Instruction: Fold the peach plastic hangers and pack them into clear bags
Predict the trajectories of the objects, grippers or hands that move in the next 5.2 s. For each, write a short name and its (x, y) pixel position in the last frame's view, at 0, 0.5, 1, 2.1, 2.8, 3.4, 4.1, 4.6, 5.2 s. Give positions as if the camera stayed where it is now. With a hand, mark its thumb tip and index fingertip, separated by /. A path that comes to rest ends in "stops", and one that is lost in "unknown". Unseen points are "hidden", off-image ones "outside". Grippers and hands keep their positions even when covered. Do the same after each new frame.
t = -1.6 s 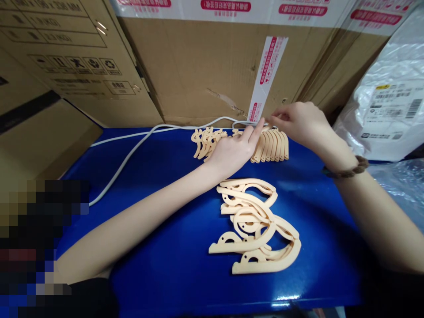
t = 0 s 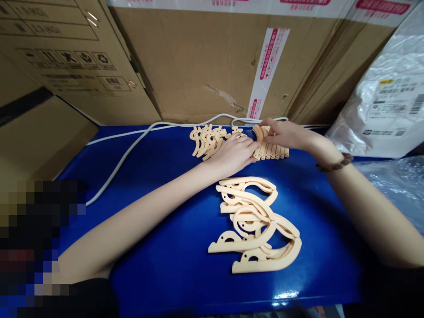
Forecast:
peach folding hanger: (255, 225) (255, 225) (255, 225) (255, 225) (260, 223) (266, 153) (293, 146) (312, 136) (252, 100)
peach plastic hanger arm: (286, 149) (285, 149) (285, 149) (285, 149) (283, 135) hidden hidden hidden hidden
left hand: (254, 159)/(255, 149) (254, 159)/(255, 149) (255, 158)/(256, 149) (259, 158)/(258, 146) (232, 186)/(230, 188) (227, 111)/(224, 120) (228, 108)/(222, 119) (200, 133)/(193, 132) (238, 111)/(237, 129)
right hand: (265, 138)/(259, 125) (260, 134)/(259, 133) (259, 137)/(257, 135) (264, 135)/(263, 123) (245, 188)/(250, 176) unknown

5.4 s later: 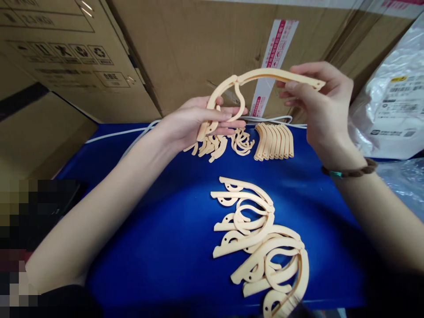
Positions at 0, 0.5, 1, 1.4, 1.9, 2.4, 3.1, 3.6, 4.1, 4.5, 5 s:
peach folding hanger: (242, 88) (236, 116) (235, 133) (241, 139) (240, 136) (240, 134) (243, 110) (256, 104) (301, 120) (292, 121) (252, 97)
peach plastic hanger arm: hidden hidden (277, 118) (288, 138) (289, 145) (289, 146) hidden hidden (293, 141) stops
left hand: (231, 120)/(233, 111) (238, 141)/(252, 139) (236, 153)/(240, 144) (246, 157)/(247, 151) (249, 154)/(249, 149) (261, 137)/(251, 147) (229, 97)/(228, 114) (240, 112)/(236, 126) (245, 126)/(246, 138) (248, 128)/(244, 141) (243, 102)/(246, 116)
right hand: (288, 84)/(291, 76) (256, 115)/(255, 113) (278, 119)/(276, 123) (278, 127)/(280, 130) (277, 130)/(275, 134) (272, 130)/(272, 123) (242, 124)/(243, 134) (265, 108)/(262, 112) (292, 78)/(271, 88) (286, 82)/(274, 93) (283, 94)/(290, 86)

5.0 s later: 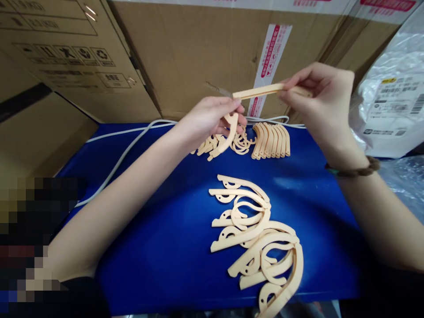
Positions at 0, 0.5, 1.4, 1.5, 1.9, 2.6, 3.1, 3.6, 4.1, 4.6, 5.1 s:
peach folding hanger: (248, 97) (247, 115) hidden hidden hidden hidden hidden hidden hidden hidden hidden
peach folding hanger: (276, 262) (276, 262) (276, 262) (276, 262) (276, 262) (276, 260) (272, 234) (280, 231) (279, 144) (247, 138) (261, 119)
peach folding hanger: (243, 219) (243, 219) (243, 219) (243, 219) (243, 219) (243, 219) (243, 219) (229, 200) (223, 221) stops
left hand: (239, 102)/(243, 115) (245, 113)/(246, 129) (199, 125)/(186, 130) (198, 124)/(183, 132) (199, 131)/(191, 139) (199, 155)/(189, 132) (197, 149)/(194, 130) (237, 181)/(243, 171) (241, 105)/(252, 127) (227, 94)/(228, 105) (241, 88)/(237, 110)
right hand: (277, 94)/(284, 86) (255, 116)/(252, 125) (284, 145)/(281, 144) (283, 148)/(279, 147) (278, 150)/(272, 147) (260, 248)/(268, 219) (260, 214)/(275, 213) (272, 214)/(262, 203) (274, 114)/(273, 111) (246, 108)/(247, 103) (258, 97)/(251, 87)

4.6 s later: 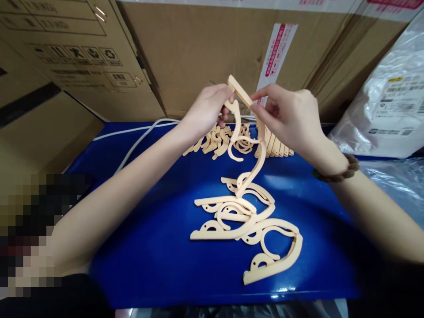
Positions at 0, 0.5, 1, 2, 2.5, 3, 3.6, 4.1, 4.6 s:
peach folding hanger: (252, 137) (266, 118) (265, 135) (302, 141) (256, 99) (239, 108) (238, 115) (238, 121) (239, 122)
peach plastic hanger arm: hidden hidden hidden hidden hidden hidden hidden (291, 126) (289, 141)
left hand: (231, 93)/(233, 104) (246, 88)/(242, 109) (239, 114)/(229, 129) (212, 121)/(205, 122) (248, 115)/(251, 127) (238, 131)/(252, 123) (235, 142)/(249, 133) (229, 141)/(242, 129) (229, 141)/(245, 129)
right hand: (251, 107)/(252, 103) (263, 96)/(255, 86) (255, 124)/(251, 129) (286, 82)/(270, 91) (308, 76)/(319, 65) (259, 107)/(261, 103) (256, 111)/(255, 120) (285, 115)/(289, 127) (280, 127)/(285, 130)

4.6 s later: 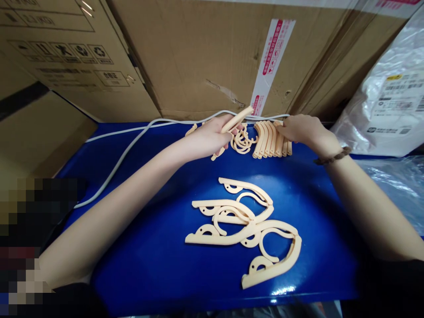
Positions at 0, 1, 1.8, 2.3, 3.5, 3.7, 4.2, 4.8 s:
peach folding hanger: (237, 121) (237, 122) (237, 122) (238, 123) (236, 106) (239, 115) (247, 98) (272, 121)
peach plastic hanger arm: (288, 140) (289, 147) (289, 148) (289, 148) (289, 142) stops
left hand: (226, 142)/(243, 129) (239, 134)/(244, 129) (240, 133)/(244, 128) (240, 135)/(245, 130) (238, 97)/(232, 122) (246, 108)/(232, 121) (230, 99)/(222, 121) (241, 119)/(235, 126)
right hand: (279, 126)/(283, 129) (254, 130)/(281, 115) (257, 132)/(281, 114) (258, 133)/(281, 116) (261, 123)/(268, 131) (235, 145)/(239, 147) (256, 100)/(257, 113) (261, 97)/(256, 113)

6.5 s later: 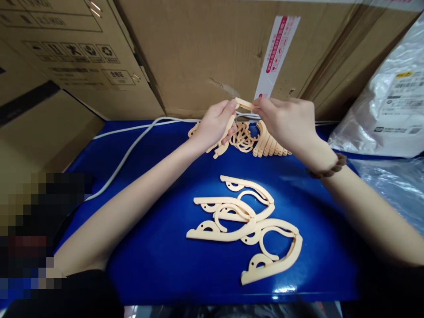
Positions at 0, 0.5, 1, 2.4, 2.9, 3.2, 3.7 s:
peach folding hanger: (242, 106) (244, 122) (236, 124) hidden hidden hidden hidden
left hand: (237, 101)/(235, 117) (242, 100)/(240, 116) (238, 115)/(238, 123) (203, 124)/(200, 119) (232, 141)/(231, 142) (223, 189)/(231, 166) (216, 194)/(234, 170)
right hand: (257, 109)/(257, 109) (259, 91)/(250, 107) (251, 119)/(251, 118) (287, 141)/(281, 140) (291, 142)/(282, 140) (292, 143)/(281, 134) (250, 181)/(253, 172)

